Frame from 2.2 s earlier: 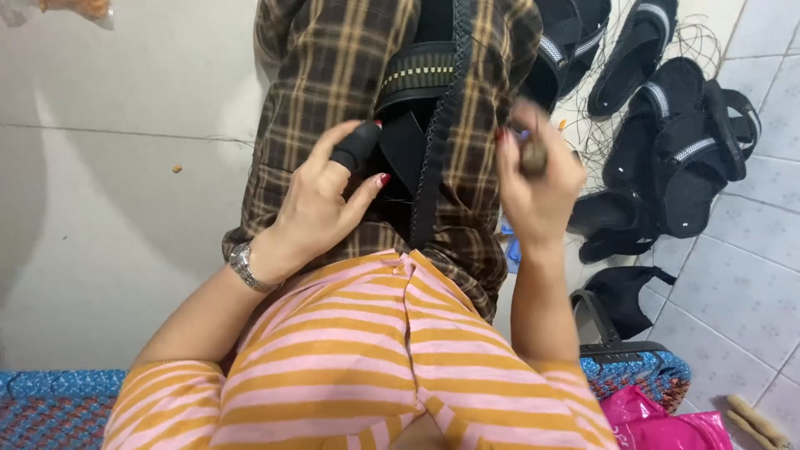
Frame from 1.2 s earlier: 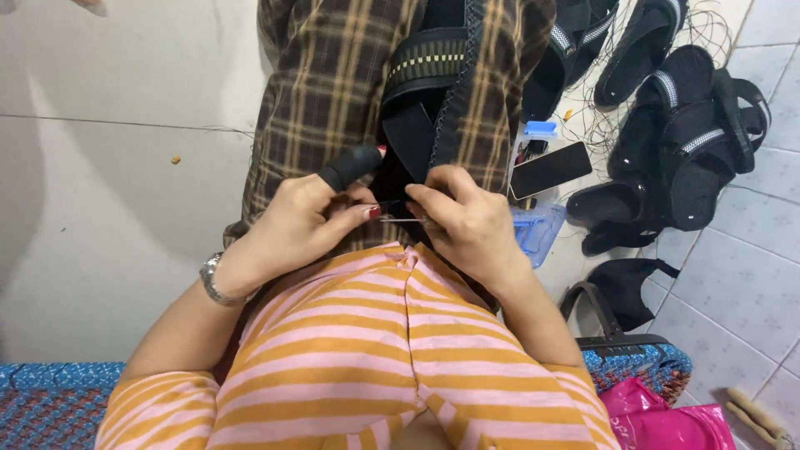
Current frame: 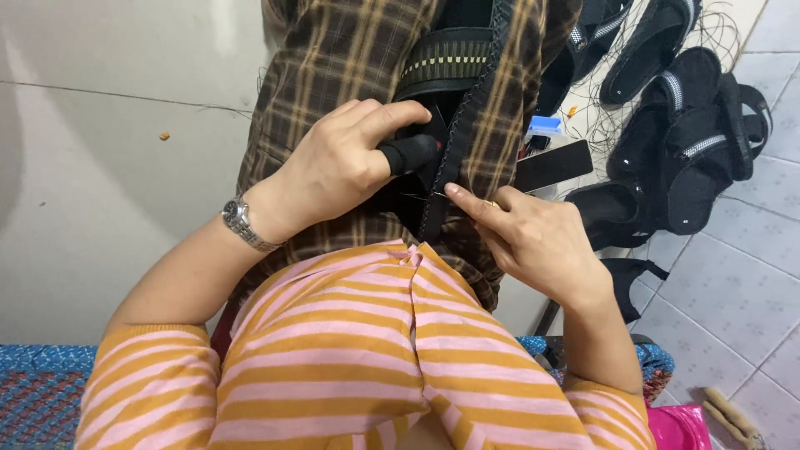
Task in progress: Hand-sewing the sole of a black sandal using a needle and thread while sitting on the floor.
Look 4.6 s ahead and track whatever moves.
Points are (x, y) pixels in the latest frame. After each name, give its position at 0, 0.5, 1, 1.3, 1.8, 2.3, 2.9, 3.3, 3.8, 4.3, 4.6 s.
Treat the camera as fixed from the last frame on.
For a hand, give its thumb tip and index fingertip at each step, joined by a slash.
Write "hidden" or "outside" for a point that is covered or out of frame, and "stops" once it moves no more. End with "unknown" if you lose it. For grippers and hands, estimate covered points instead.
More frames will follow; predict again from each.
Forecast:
wooden-handled sewing awl: (490, 206) (494, 202) (482, 191) (480, 189) (467, 190) (474, 199) (461, 197) (485, 214) (518, 225) (508, 217) (501, 219)
black sewing thread: (412, 195) (439, 184) (438, 178) (436, 175) (423, 178) (411, 198) (412, 191) (424, 213) (466, 210) (453, 210) (446, 213)
left hand: (419, 144)/(423, 143) (455, 162)/(428, 156) (451, 171)/(423, 147) (448, 174)/(419, 151) (443, 176)/(424, 150) (397, 199)/(369, 204) (393, 194)/(391, 181) (400, 211)/(405, 190) (405, 206)/(410, 190) (418, 205)/(406, 182) (423, 207)/(407, 182)
right hand: (482, 217)/(449, 189) (485, 220)/(457, 187) (479, 203)/(449, 180) (478, 202)/(449, 183) (451, 197)/(438, 183) (455, 203)/(446, 192) (461, 202)/(460, 198) (487, 226)/(455, 200) (503, 250)/(497, 195) (466, 226)/(468, 226) (458, 225)/(460, 228)

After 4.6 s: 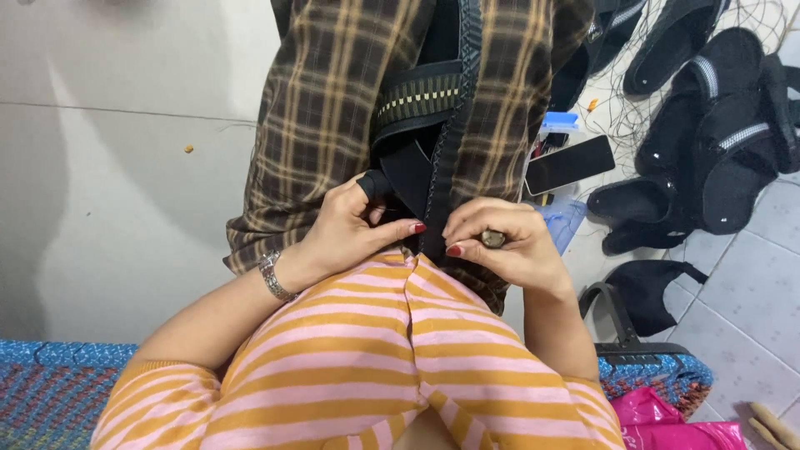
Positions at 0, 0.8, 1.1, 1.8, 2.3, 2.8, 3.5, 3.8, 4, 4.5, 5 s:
black sandal with olive studded strap: (425, 125) (421, 124) (425, 136) (423, 120) (423, 120) (423, 120) (423, 120) (431, 112) (429, 114) (440, 80) (389, 99)
wooden-handled sewing awl: (491, 239) (482, 248) (547, 223) (440, 247) (414, 260) (763, 205) (483, 227) (484, 222) (479, 220) (464, 197) (537, 220)
black sewing thread: (438, 233) (433, 239) (479, 232) (397, 215) (393, 212) (332, 191) (426, 224) (398, 223) (397, 221) hidden hidden
left hand: (416, 226)/(400, 201) (415, 236)/(384, 221) (407, 231)/(392, 224) (380, 215)/(379, 221) (374, 214)/(375, 212) (258, 150)/(231, 193) (376, 261)/(397, 230) (374, 249)/(331, 256) (365, 257)/(321, 268) (346, 159)/(336, 107) (354, 128)/(364, 85)
right hand: (448, 246)/(450, 248) (446, 260)/(448, 255) (517, 233)/(515, 218) (415, 224)/(411, 220) (409, 230)/(404, 224) (684, 195)/(683, 185) (448, 227)/(452, 223) (443, 211)/(448, 218) (437, 207)/(443, 215) (432, 199)/(473, 114) (522, 224)/(515, 199)

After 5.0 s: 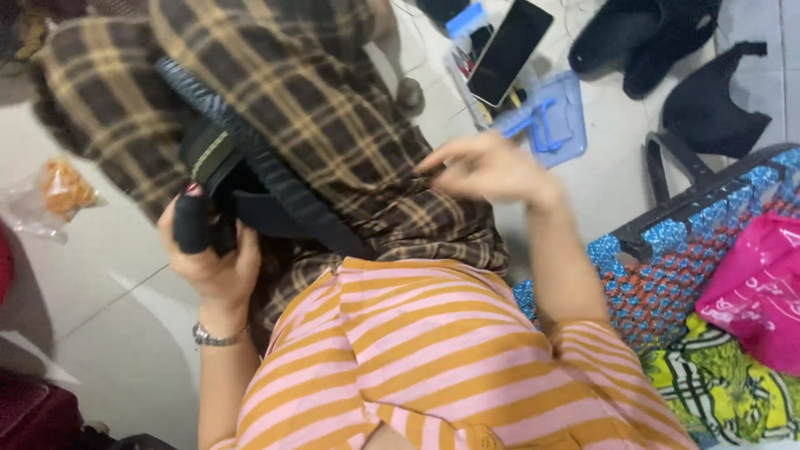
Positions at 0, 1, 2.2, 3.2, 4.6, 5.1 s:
black sandal with olive studded strap: (244, 175) (250, 158) (260, 169) (267, 170) stops
wooden-handled sewing awl: (456, 172) (441, 118) (373, 214) (332, 237) (401, 259) (754, 17)
black sewing thread: hidden hidden hidden (327, 237) (311, 249) (178, 291)
left hand: (236, 217)/(200, 191) (260, 212)/(228, 200) (280, 213)/(278, 211) (317, 258)/(312, 238) (299, 261)/(290, 242) (157, 309)/(145, 299)
right hand: (444, 186)/(422, 168) (423, 122)/(394, 103) (386, 235)/(340, 207) (342, 238)/(331, 231) (406, 253)/(397, 238) (770, 2)/(763, 1)

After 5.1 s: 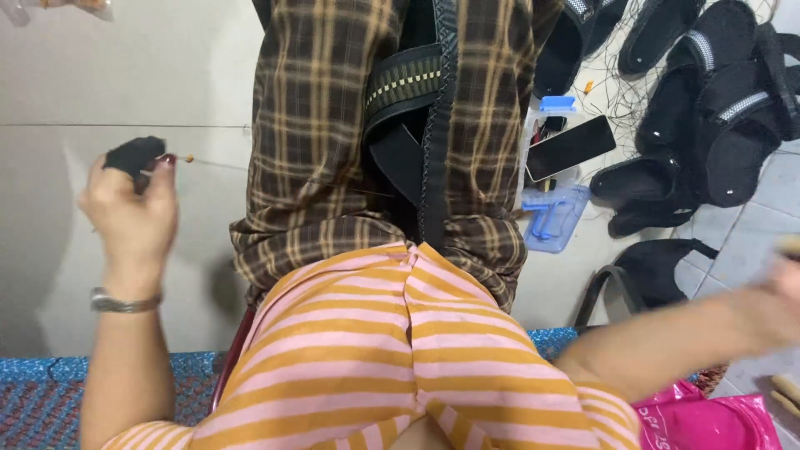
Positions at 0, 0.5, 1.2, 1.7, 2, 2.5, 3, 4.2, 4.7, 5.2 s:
black sandal with olive studded strap: (410, 112) (410, 112) (408, 109) (410, 118) (421, 118) (431, 112) (436, 96) (422, 102) (419, 118) (423, 126)
wooden-handled sewing awl: (788, 247) (510, 229) (450, 224) (475, 211) (477, 212) (487, 207) (476, 199) (447, 194) (448, 204) (462, 213)
black sewing thread: (231, 166) (408, 220) (384, 225) (370, 194) hidden hidden hidden (417, 184) (409, 209) (419, 214)
left hand: (169, 167)/(166, 149) (358, 265)/(350, 255) (337, 261)/(298, 280) (336, 164)/(324, 142) (393, 170)/(379, 153) (443, 168)/(411, 162) (440, 171)/(411, 159) (402, 182)/(389, 167) (384, 227)/(397, 211) (398, 221)/(398, 207)
right hand: outside/(799, 241) (485, 225)/(485, 197) (424, 206)/(425, 212) (486, 222)/(459, 197) (472, 222)/(440, 199) (488, 226)/(455, 190) (467, 205)/(442, 187) (448, 207)/(436, 187) (452, 211)/(451, 205) (466, 221)/(439, 209)

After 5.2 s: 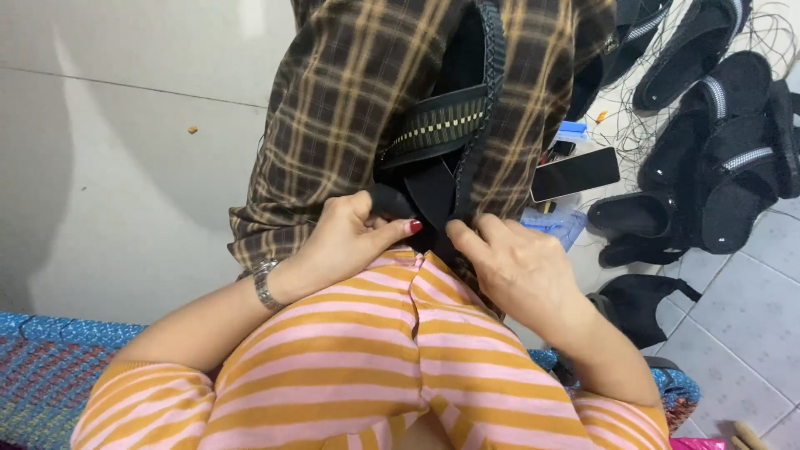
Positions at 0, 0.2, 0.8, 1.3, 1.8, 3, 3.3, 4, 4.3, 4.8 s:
black sandal with olive studded strap: (442, 140) (442, 145) (454, 142) (453, 132) (454, 137) (454, 137) (454, 137) (454, 137) (456, 135) (464, 134)
wooden-handled sewing awl: (475, 233) (478, 234) (506, 252) (484, 243) hidden (531, 230) (542, 222) (498, 236) stops
black sewing thread: (430, 229) (433, 233) (412, 243) (460, 234) (315, 184) (472, 229) (474, 218) hidden hidden hidden
left hand: (408, 234)/(409, 219) (407, 240)/(414, 226) (389, 235)/(398, 218) (434, 246)/(422, 223) (249, 173)/(241, 165) (394, 279)/(431, 264) (392, 250)/(354, 240) (385, 178)/(382, 133) (422, 192)/(434, 177) (452, 194)/(447, 192)
right hand: (478, 241)/(451, 226) (477, 246)/(454, 226) (472, 265)/(472, 257) (507, 227)/(497, 222) unknown

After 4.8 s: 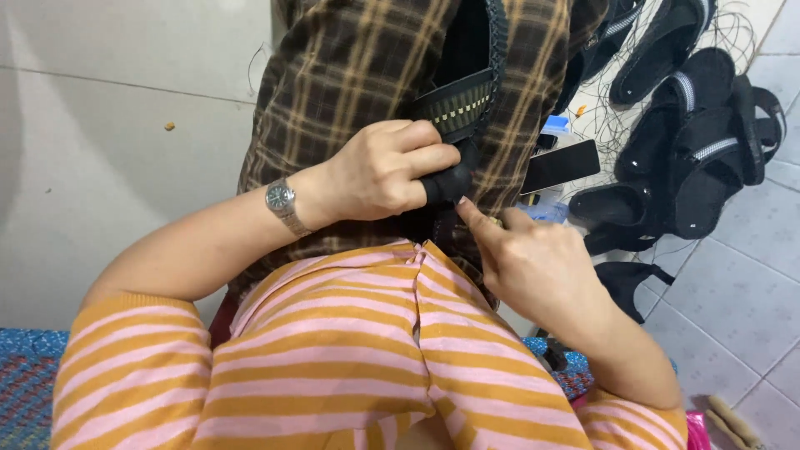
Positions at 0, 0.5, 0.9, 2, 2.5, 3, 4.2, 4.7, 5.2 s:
black sandal with olive studded strap: (458, 122) (449, 127) (449, 127) (449, 127) (449, 127) (449, 127) (449, 127) (458, 122) (475, 101)
wooden-handled sewing awl: (494, 221) (461, 215) (460, 217) (512, 258) (508, 248) (505, 239) (532, 235) (495, 219) (503, 208)
black sewing thread: hidden (399, 218) (425, 213) (397, 207) (230, 153) (411, 220) (336, 189) hidden hidden
left hand: (447, 181)/(442, 180) (361, 236)/(358, 230) (407, 225)/(406, 205) (372, 215)/(380, 192) (183, 152)/(170, 132) (383, 250)/(353, 247) (229, 107)/(205, 80) (410, 183)/(416, 160) (454, 163)/(447, 143)
right hand: (486, 240)/(467, 200) (474, 232)/(456, 210) (468, 224)/(461, 213) (508, 256)/(493, 228) (782, 311)/(780, 309) (483, 237)/(483, 208) (526, 229)/(513, 188) (503, 244)/(479, 206) (500, 234)/(476, 207)

